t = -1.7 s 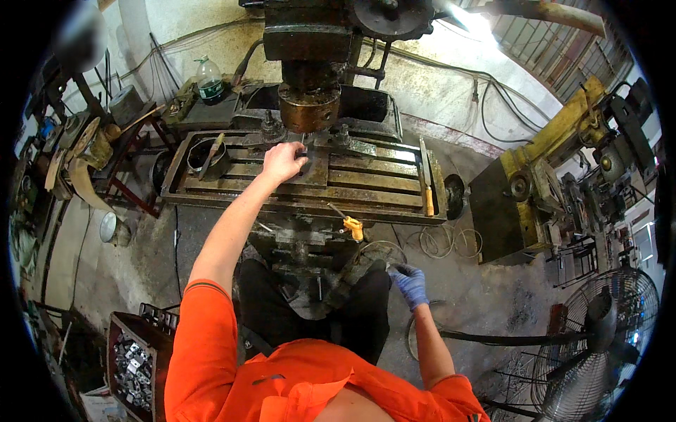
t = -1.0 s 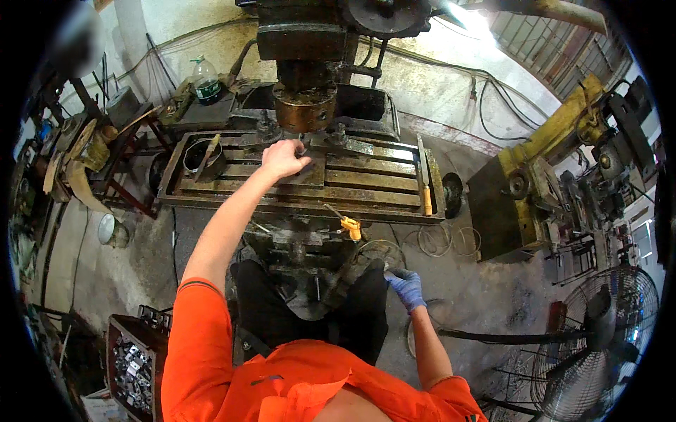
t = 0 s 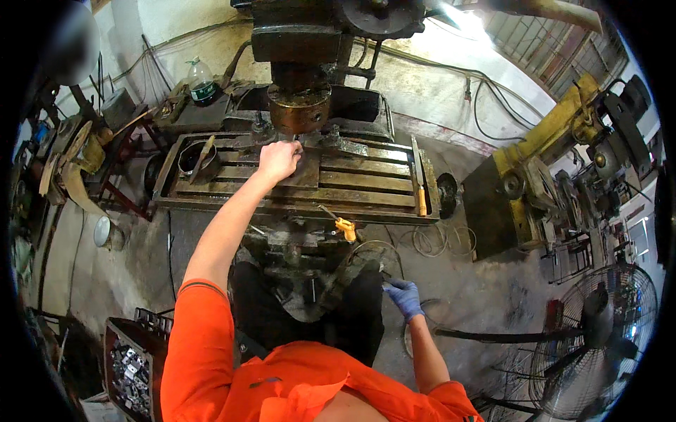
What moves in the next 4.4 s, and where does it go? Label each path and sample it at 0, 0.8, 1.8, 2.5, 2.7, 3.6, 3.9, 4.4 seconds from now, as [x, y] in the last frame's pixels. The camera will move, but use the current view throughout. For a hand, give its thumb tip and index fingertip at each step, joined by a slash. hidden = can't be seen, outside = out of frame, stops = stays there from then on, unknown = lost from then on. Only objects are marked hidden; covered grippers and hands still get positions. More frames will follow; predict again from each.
wooden-handled oil brush: [203, 157] [203, 157] [203, 157] [203, 157] [203, 157] [201, 156] [255, 157] [281, 147]
long machine feed lever: [533, 6] [533, 6] [500, 86] [492, 91] [493, 98] [481, 91] [487, 98] [485, 92]
left hand: [298, 157]/[297, 150] [295, 150]/[290, 141] [298, 151]/[288, 148] [294, 150]/[286, 147] [298, 149]/[290, 142] [201, 173]/[195, 161] [239, 166]/[241, 163] [275, 153]/[274, 150]
right hand: [384, 286]/[386, 282] [562, 108]/[561, 86] [547, 150]/[540, 135] [535, 146]/[522, 137] [546, 159]/[523, 140] [538, 154]/[520, 146] [545, 163]/[522, 157] [544, 164]/[524, 153]

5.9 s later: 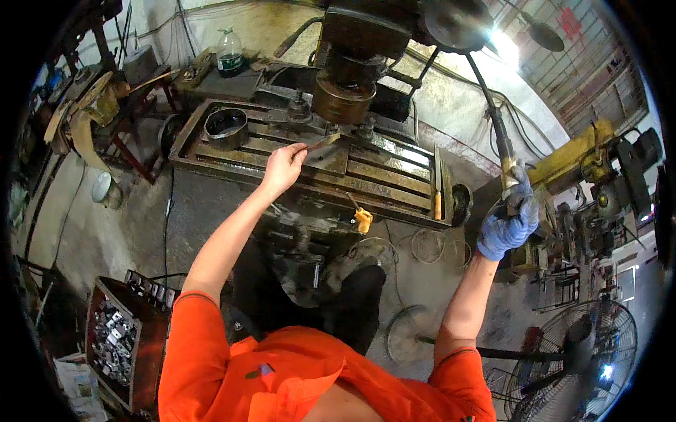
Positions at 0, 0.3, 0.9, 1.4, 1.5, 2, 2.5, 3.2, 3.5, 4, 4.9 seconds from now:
yellow air blow gun: [362, 218] [362, 218] [362, 218] [362, 218] [362, 218] [362, 218] [360, 217] [337, 259] [340, 251] [347, 154] [322, 238]
wooden-handled oil brush: [319, 145] [320, 143] [323, 136] [317, 131] [315, 130] [233, 112] [230, 122] stops
long machine feed lever: [499, 127] [506, 133] [528, 121] [560, 86] [562, 78] [568, 69] stops
small metal block: [332, 131] [332, 131] [332, 131] [332, 131] [332, 131] [332, 131] [332, 131] [332, 131] [332, 131] [332, 131] [281, 208]
left hand: [304, 152]/[303, 148] [305, 153]/[304, 149] [308, 147]/[307, 138] [305, 140]/[304, 132] [300, 140]/[300, 132] [227, 126]/[226, 116] [226, 137]/[220, 131] [298, 206]/[299, 213] [291, 214]/[291, 213] [274, 207]/[278, 202] [267, 204]/[276, 205]
right hand: [529, 201]/[512, 191] [535, 195]/[525, 178] [573, 176]/[558, 170] [601, 138]/[603, 129] [601, 137]/[602, 129] [401, 239]/[405, 232] [352, 231]/[360, 224] [350, 272]/[358, 253] [354, 268]/[368, 256] [349, 171]/[365, 172] [339, 253]/[350, 248]

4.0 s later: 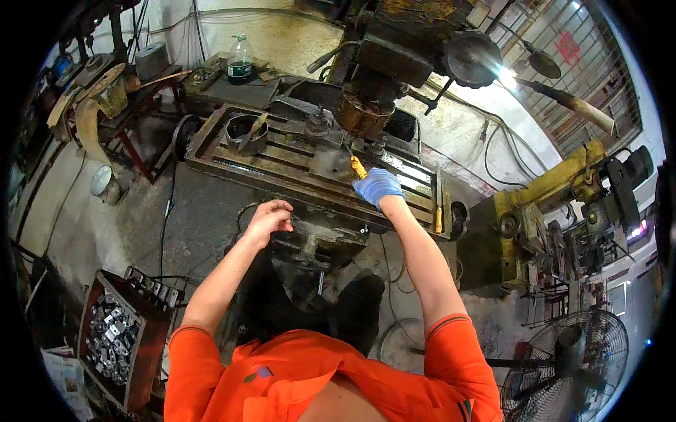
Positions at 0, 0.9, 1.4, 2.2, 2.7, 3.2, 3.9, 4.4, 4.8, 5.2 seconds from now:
yellow air blow gun: [358, 168] [337, 243] [322, 261] [322, 275] [311, 283] [340, 257] [369, 227] stops
long machine feed lever: [560, 97] [560, 97] [560, 97] [560, 97] [560, 97] [560, 97] [560, 97] [560, 97] [564, 91] [530, 135]
small metal block: [346, 145] [292, 215] hidden hidden hidden hidden hidden hidden hidden hidden
small metal block: hidden hidden hidden [107, 337] [97, 295] [284, 213] [332, 157] [344, 143] stops
left hand: [288, 213]/[291, 209] [282, 209]/[289, 211] [158, 266]/[160, 258] [113, 336]/[107, 338] [96, 298]/[96, 293] [280, 210]/[279, 209] [330, 163]/[330, 157] [340, 152]/[335, 144] [343, 149]/[341, 138] [340, 150]/[332, 143]
right hand: [359, 184]/[372, 185] [350, 259]/[360, 254] [332, 281]/[335, 272] [331, 292]/[335, 279] [320, 298]/[321, 284] [346, 273]/[362, 270] [365, 236]/[372, 232] [423, 244]/[427, 238] [620, 127]/[624, 111] [564, 183]/[572, 180]

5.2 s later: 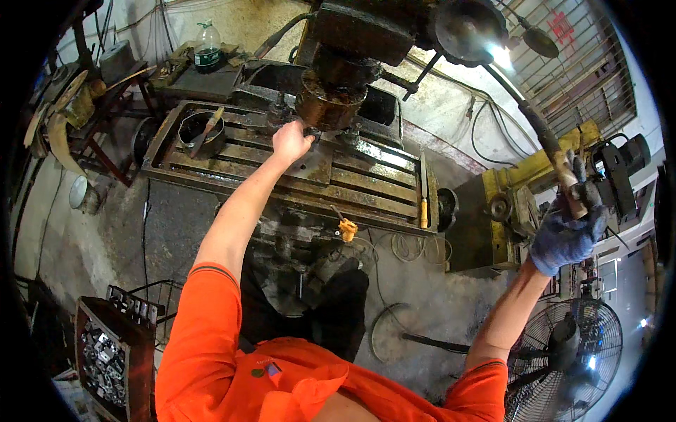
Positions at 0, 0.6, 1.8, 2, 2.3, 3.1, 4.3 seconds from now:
long machine feed lever: [541, 130] [528, 138] [518, 149] [513, 145] [506, 146] [490, 138] hidden
left hand: [312, 140]/[303, 133] [311, 139]/[300, 135] [276, 164]/[276, 155] [268, 175]/[269, 167] [263, 188]/[264, 179] [206, 202]/[208, 192] [103, 347]/[97, 351]
right hand: [578, 193]/[587, 190] [556, 204]/[554, 196] [555, 220]/[533, 208] [548, 222]/[525, 211] [535, 226]/[515, 213] [524, 211]/[509, 197] [597, 164]/[599, 148]

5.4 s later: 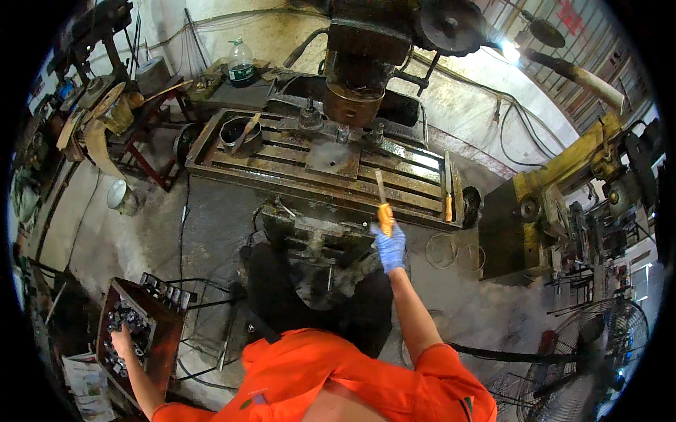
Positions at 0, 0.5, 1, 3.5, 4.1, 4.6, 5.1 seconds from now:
yellow air blow gun: [386, 216] [380, 203] [364, 155] [386, 197] [375, 222] stops
long machine feed lever: [567, 71] [567, 71] [567, 71] [567, 71] [567, 71] [567, 71] [541, 88]
small metal block: hidden hidden hidden [337, 149] [339, 143] [342, 134] [342, 134]
left hand: [124, 322]/[118, 331] [127, 329]/[120, 333] [136, 343]/[126, 338] [328, 157]/[337, 145] [334, 151]/[336, 144] [339, 143]/[335, 134] [340, 142]/[335, 132]
right hand: [377, 224]/[384, 220] [386, 219]/[401, 204] [365, 172]/[380, 174] [380, 211]/[381, 204] [390, 244]/[395, 236] [495, 197]/[502, 185] [613, 141]/[603, 125]

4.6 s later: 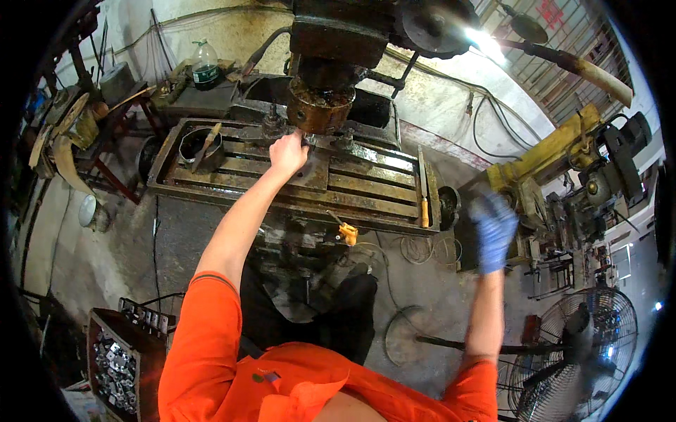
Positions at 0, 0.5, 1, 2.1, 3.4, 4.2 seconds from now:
long machine feed lever: [568, 62] [545, 104] [514, 121] [525, 116] [505, 125] [507, 121]
left hand: [305, 149]/[301, 139] [306, 148]/[300, 138] [308, 147]/[296, 145] [306, 146]/[298, 141] [222, 146]/[216, 127] [187, 149]/[187, 145]
right hand: [476, 205]/[483, 191] [611, 158]/[599, 137] [564, 201]/[547, 188] [588, 180]/[566, 166] [553, 200]/[534, 191] [558, 197]/[539, 186]

